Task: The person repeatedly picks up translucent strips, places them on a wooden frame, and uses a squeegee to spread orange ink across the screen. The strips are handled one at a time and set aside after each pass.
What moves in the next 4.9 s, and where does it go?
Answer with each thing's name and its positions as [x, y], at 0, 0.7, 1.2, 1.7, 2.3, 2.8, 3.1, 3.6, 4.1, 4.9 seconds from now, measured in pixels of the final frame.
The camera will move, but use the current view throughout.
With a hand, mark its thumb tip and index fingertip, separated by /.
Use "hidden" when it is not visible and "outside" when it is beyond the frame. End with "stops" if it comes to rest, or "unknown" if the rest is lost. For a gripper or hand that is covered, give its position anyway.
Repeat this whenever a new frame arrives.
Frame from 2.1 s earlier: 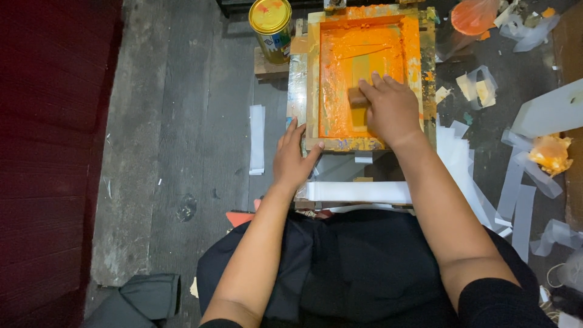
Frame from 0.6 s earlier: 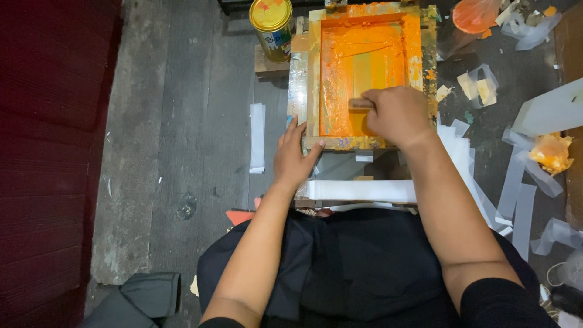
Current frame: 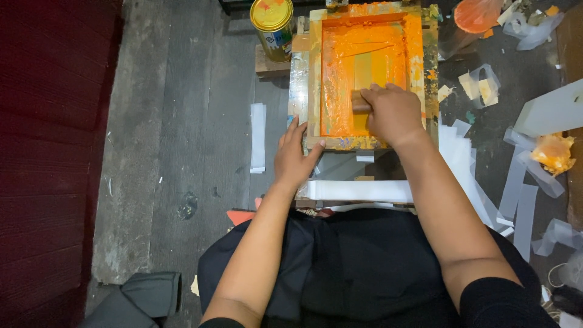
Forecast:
wooden squeegee: [368, 101] [368, 117] [369, 120] [372, 86] [368, 106] [370, 125] [367, 106] [364, 103] [364, 120] [370, 85]
right hand: [374, 113]/[363, 94] [377, 131]/[365, 114] [377, 129]/[364, 119] [377, 103]/[363, 68] [374, 116]/[357, 97] [382, 134]/[367, 128] [375, 114]/[369, 108] [368, 118]/[356, 93] [372, 134]/[360, 117] [374, 98]/[372, 68]

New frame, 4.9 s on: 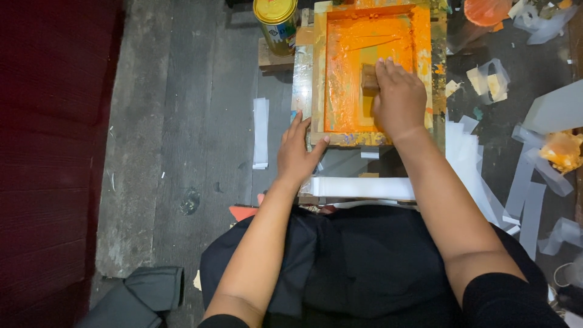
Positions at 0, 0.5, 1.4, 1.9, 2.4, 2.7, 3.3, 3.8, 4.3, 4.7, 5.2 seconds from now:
wooden squeegee: [376, 80] [374, 105] [374, 85] [372, 110] [370, 103] [375, 84] [370, 108] [368, 115] [369, 90] [368, 109] [369, 94]
right hand: [380, 93]/[379, 62] [377, 115]/[363, 98] [378, 95]/[370, 72] [375, 123]/[363, 100] [376, 114]/[369, 109] [379, 93]/[374, 69] [372, 123]/[364, 99] [369, 119]/[375, 126] [370, 101]/[367, 75] [372, 119]/[366, 100] [374, 107]/[366, 88]

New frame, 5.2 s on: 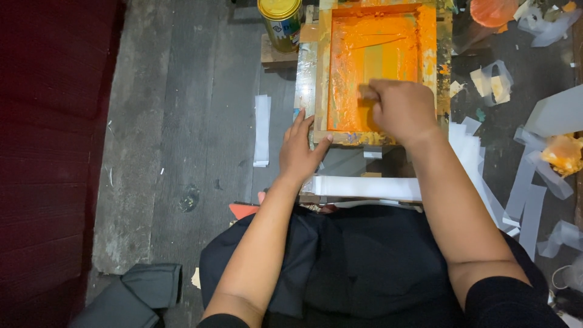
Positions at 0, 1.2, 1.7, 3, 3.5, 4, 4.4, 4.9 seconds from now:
wooden squeegee: [373, 93] [399, 129] [432, 120] [463, 86] [465, 84] [452, 101] [429, 124] [433, 121]
orange-inked wooden screen frame: [375, 70] [375, 70] [375, 70] [382, 55] [378, 52] [379, 57] [374, 69] [374, 68]
translucent strip: [373, 152] [373, 152] [373, 152] [373, 152] [378, 128] [367, 153] [360, 157] [396, 172]
left hand: [331, 137]/[314, 119] [336, 151]/[315, 123] [334, 151]/[315, 123] [348, 149]/[333, 126] [370, 158]/[380, 137] [332, 177]/[343, 170] [298, 172]/[301, 161] [326, 185]/[328, 173]
right hand: [378, 106]/[371, 87] [409, 143]/[398, 121] [435, 136]/[427, 111] [426, 117]/[454, 86] [427, 115]/[479, 78] [423, 132]/[451, 94] [405, 151]/[413, 113] [363, 204]/[366, 184]

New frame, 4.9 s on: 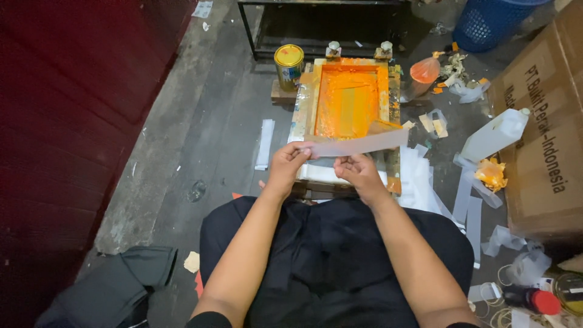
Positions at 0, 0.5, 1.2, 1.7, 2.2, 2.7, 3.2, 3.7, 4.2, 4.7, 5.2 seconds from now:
translucent strip: [355, 145] [358, 147] [352, 136] [325, 130] [327, 128] [326, 131] [306, 140] [300, 149] [302, 145] [321, 132] [329, 128]
left hand: [309, 150]/[311, 143] [320, 155]/[316, 147] [311, 146]/[308, 141] [289, 134]/[285, 128] [290, 134]/[287, 130] [288, 134]/[288, 128] [300, 135]/[310, 130] [327, 147]/[334, 141] [321, 143]/[311, 150] [296, 131]/[293, 141] [291, 132]/[292, 132]
right hand: [334, 170]/[337, 159] [332, 148]/[335, 153] [347, 137]/[348, 136] [359, 131]/[359, 128] [360, 132]/[361, 127] [361, 133]/[362, 128] [339, 145]/[339, 138] [322, 159]/[322, 150] [332, 151]/[334, 140] [357, 136]/[361, 126] [365, 132]/[370, 123]

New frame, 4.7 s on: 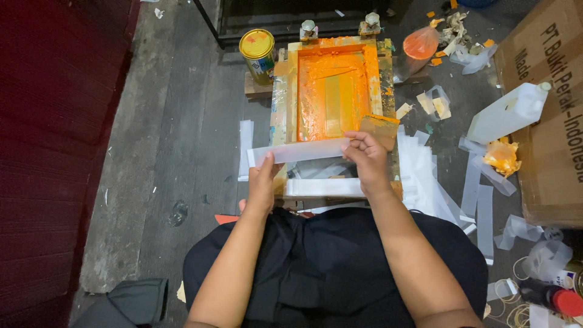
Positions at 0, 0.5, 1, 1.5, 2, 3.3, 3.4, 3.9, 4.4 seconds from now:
translucent strip: [300, 151] [309, 146] [306, 143] [309, 147] [313, 143] [351, 156] [349, 157] [343, 157] [322, 157]
left hand: [270, 151]/[271, 158] [265, 150]/[267, 149] [264, 153]/[262, 151] [264, 153]/[264, 151] [265, 155]/[264, 145] [303, 172]/[301, 158] [305, 173]/[304, 160] [293, 159]/[294, 163] [269, 151]/[274, 160]
right hand: [343, 147]/[347, 133] [352, 141]/[358, 129] [351, 142]/[354, 137] [355, 140]/[358, 137] [359, 139]/[361, 134] [308, 168]/[311, 168] [308, 169]/[311, 171] [314, 163]/[315, 162] [324, 156]/[324, 159]

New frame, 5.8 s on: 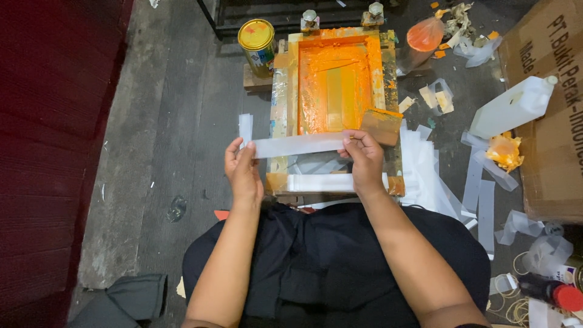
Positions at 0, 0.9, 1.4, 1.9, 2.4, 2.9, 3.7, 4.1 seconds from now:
translucent strip: [299, 144] [278, 162] [282, 171] [280, 168] [282, 168] [282, 162] [327, 143] [318, 140]
left hand: [253, 144]/[241, 141] [305, 158]/[295, 157] [311, 169]/[309, 169] [303, 164]/[295, 169] [314, 162]/[300, 169] [293, 157]/[286, 159] [282, 150]/[290, 152] [275, 154]/[269, 144]
right hand: [346, 139]/[345, 132] [314, 162]/[310, 149] [305, 179]/[299, 159] [313, 166]/[308, 148] [309, 171]/[306, 153] [331, 156]/[327, 139] [375, 138]/[376, 119] [364, 137]/[367, 131]

